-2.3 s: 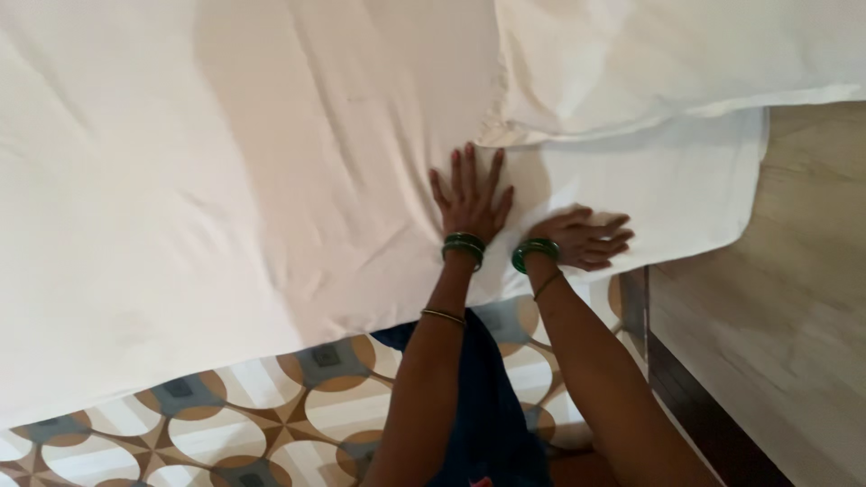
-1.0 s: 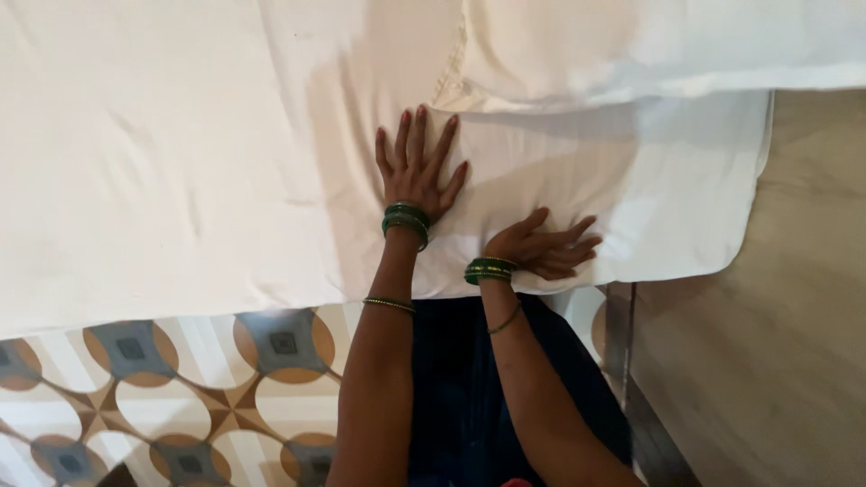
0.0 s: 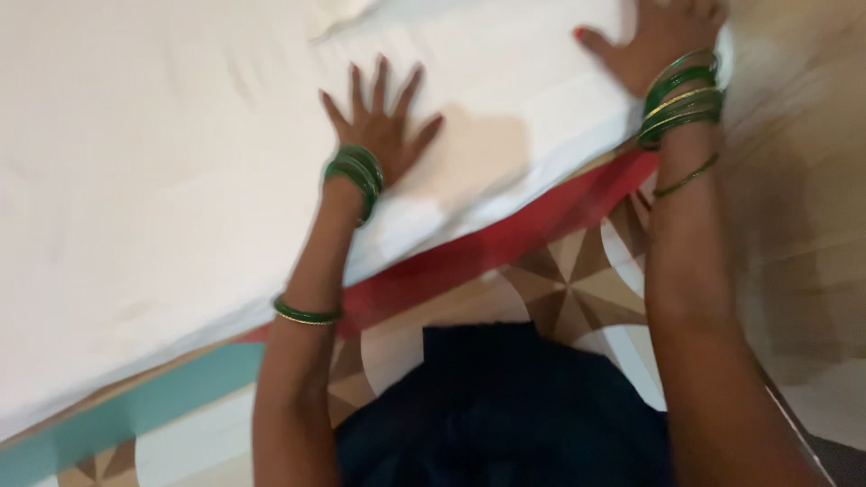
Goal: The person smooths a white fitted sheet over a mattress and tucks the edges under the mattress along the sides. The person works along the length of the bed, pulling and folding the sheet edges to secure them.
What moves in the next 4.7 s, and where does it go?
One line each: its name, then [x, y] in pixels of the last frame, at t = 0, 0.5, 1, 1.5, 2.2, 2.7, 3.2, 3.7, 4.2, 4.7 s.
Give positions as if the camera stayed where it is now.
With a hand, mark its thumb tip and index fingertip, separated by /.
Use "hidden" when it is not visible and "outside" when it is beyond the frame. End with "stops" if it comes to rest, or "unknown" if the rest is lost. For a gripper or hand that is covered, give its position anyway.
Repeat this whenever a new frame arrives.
white fitted bed sheet: [271, 149] [293, 114] [323, 123] [304, 141] [213, 188] [223, 188] [242, 183] [229, 188] [214, 193] [180, 197]
left hand: [440, 122]/[419, 67] [597, 80]/[576, 35] [602, 78]/[578, 39] [574, 114]/[564, 66] [380, 248]/[377, 234] [381, 243]/[378, 238] [400, 248]/[404, 238] [424, 266]/[428, 255] [328, 250]/[316, 254] [313, 268]/[313, 263]
right hand: [584, 34]/outside [591, 44]/[609, 17] [672, 124]/[672, 114] [634, 152]/[628, 118] [428, 233]/[422, 216] [441, 229]/[428, 217] [452, 230]/[448, 222] [403, 233]/[390, 211] [420, 213]/[409, 220] [368, 234]/[345, 224]

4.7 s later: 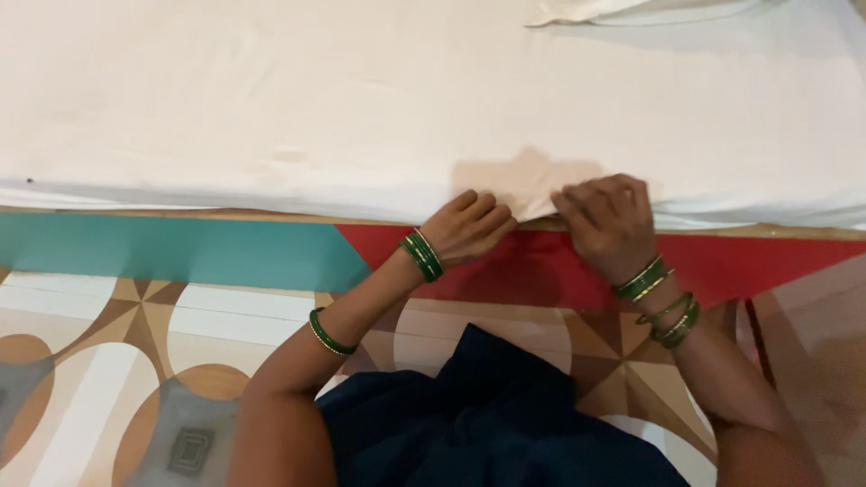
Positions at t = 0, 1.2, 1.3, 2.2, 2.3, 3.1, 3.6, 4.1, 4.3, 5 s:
white fitted bed sheet: [419, 115] [346, 79] [345, 76] [320, 71] [348, 58] [382, 61] [322, 88] [321, 111] [360, 113] [334, 89]
left hand: [497, 225]/[500, 221] [490, 220]/[486, 220] [500, 213]/[492, 218] [448, 221]/[437, 179] [426, 213]/[410, 171] [411, 201]/[404, 208] [389, 210]/[382, 198] [386, 211]/[387, 202] [374, 206]/[367, 190] [370, 214]/[363, 211]
right hand: [570, 214]/[558, 196] [527, 221]/[530, 219] [541, 220]/[544, 215] [492, 231]/[508, 202] [474, 207]/[485, 170] [462, 198]/[471, 200] [425, 216]/[439, 199] [424, 205]/[436, 196] [412, 217]/[428, 193] [394, 217]/[407, 208]

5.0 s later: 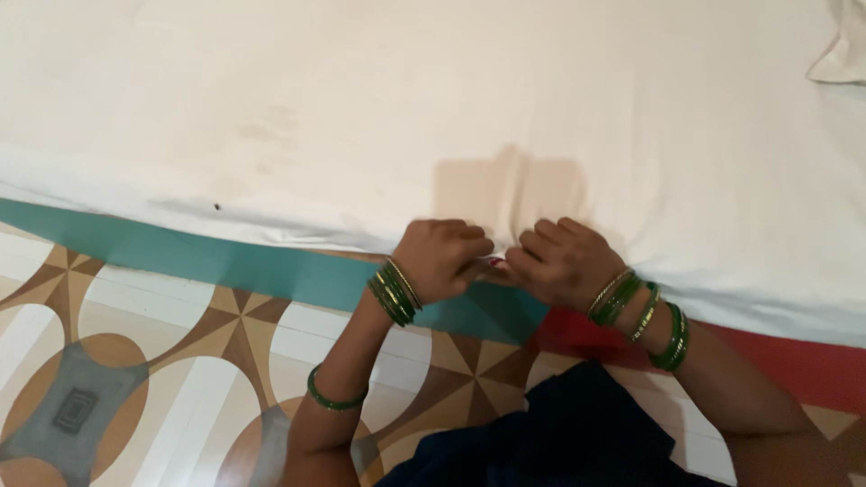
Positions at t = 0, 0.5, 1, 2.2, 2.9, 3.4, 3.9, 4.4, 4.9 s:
white fitted bed sheet: [460, 129] [463, 142] [429, 150] [398, 135] [506, 123] [435, 131] [344, 136] [376, 151] [376, 146]
left hand: [484, 264]/[476, 260] [472, 269]/[452, 241] [429, 245]/[416, 244] [430, 250]/[423, 253] [435, 237]/[407, 206] [405, 225]/[401, 222] [445, 263]/[444, 261] [420, 243]/[409, 237] [401, 256]/[405, 256]
right hand: [509, 269]/[524, 261] [513, 265]/[526, 263] [481, 262]/[518, 241] [462, 254]/[500, 252] [484, 234]/[500, 229] [458, 258]/[486, 222] [473, 264]/[480, 258] [468, 252]/[468, 219] [456, 251]/[454, 244]

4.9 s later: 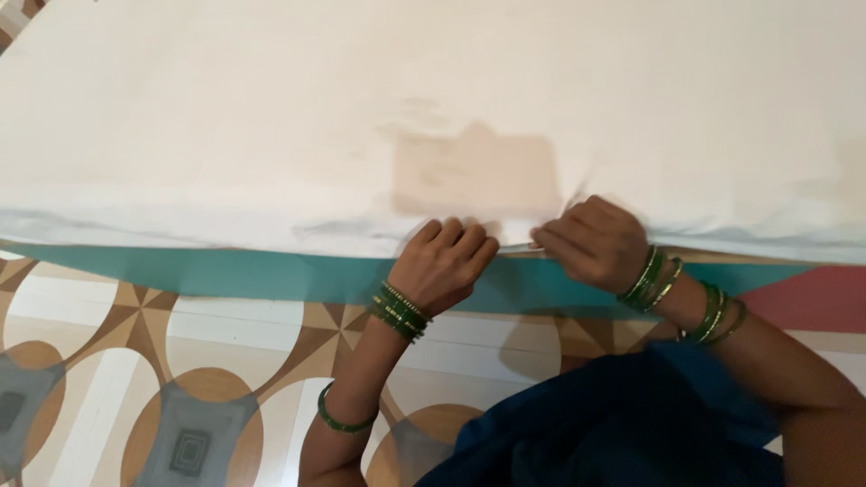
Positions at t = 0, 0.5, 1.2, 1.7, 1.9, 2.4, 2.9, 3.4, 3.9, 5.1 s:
white fitted bed sheet: [440, 129] [446, 127] [476, 99] [466, 125] [447, 143] [410, 147] [372, 150] [400, 139] [532, 86] [390, 101]
left hand: [470, 251]/[475, 250] [486, 240]/[479, 240] [494, 242]/[494, 244] [476, 239]/[473, 236] [449, 230]/[420, 228] [418, 236]/[421, 234] [439, 261]/[438, 260] [441, 251]/[439, 249] [427, 235]/[416, 206] [446, 227]/[430, 224]
right hand: [535, 241]/[535, 233] [535, 247]/[531, 233] [533, 243]/[521, 238] [529, 247]/[525, 239] [501, 251]/[516, 234] [486, 235]/[490, 234] [502, 250]/[514, 245] [457, 241]/[458, 224] [464, 229]/[465, 204] [504, 243]/[507, 239]

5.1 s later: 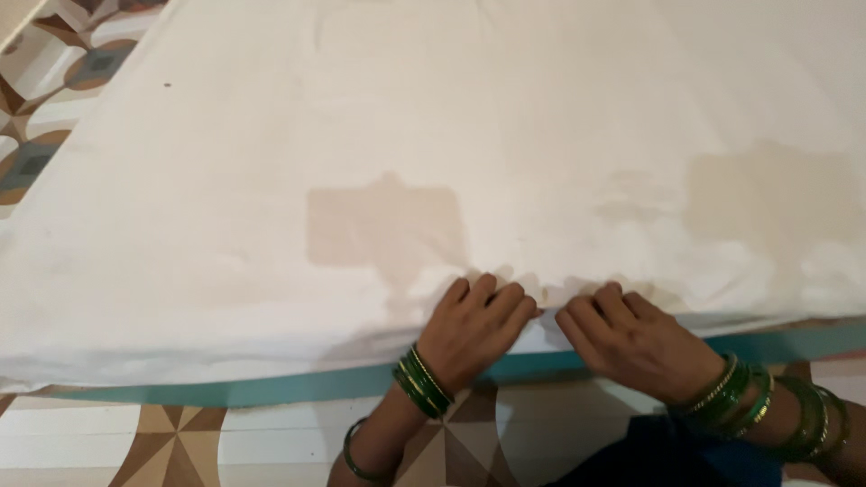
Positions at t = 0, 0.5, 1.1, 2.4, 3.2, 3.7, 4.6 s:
white fitted bed sheet: [453, 176] [475, 224] [506, 219] [486, 240] [473, 232] [469, 225] [475, 249]
left hand: [534, 315]/[514, 311] [535, 336]/[507, 316] [531, 338]/[490, 323] [555, 328]/[532, 314] [541, 327]/[537, 326] [546, 349]/[515, 337] [481, 345]/[492, 329]
right hand: [589, 322]/[592, 317] [556, 340]/[581, 315] [561, 342]/[563, 312] [584, 336]/[597, 320] [626, 314]/[602, 313] [591, 319]/[609, 310] [593, 325]/[595, 325]

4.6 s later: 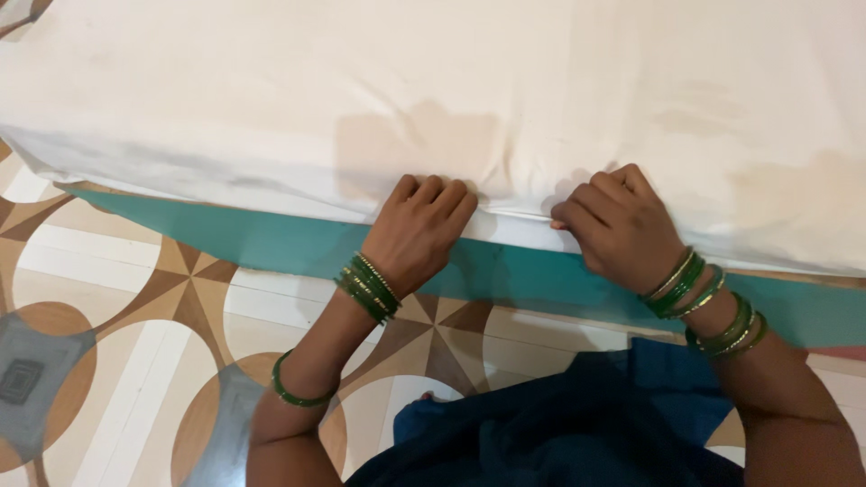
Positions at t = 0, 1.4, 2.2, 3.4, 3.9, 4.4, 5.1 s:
white fitted bed sheet: [460, 115] [363, 98] [538, 75] [437, 73] [424, 96] [428, 93] [434, 108]
left hand: [447, 217]/[461, 203] [407, 199]/[406, 200] [472, 182]/[449, 183] [421, 228]/[414, 210] [436, 215]/[430, 212] [413, 200]/[412, 188] [422, 225]/[425, 207]
right hand: [561, 218]/[564, 218] [501, 220]/[494, 215] [489, 203]/[504, 182] [458, 232]/[487, 207] [487, 219]/[503, 211] [453, 224]/[492, 210] [436, 228]/[471, 220]

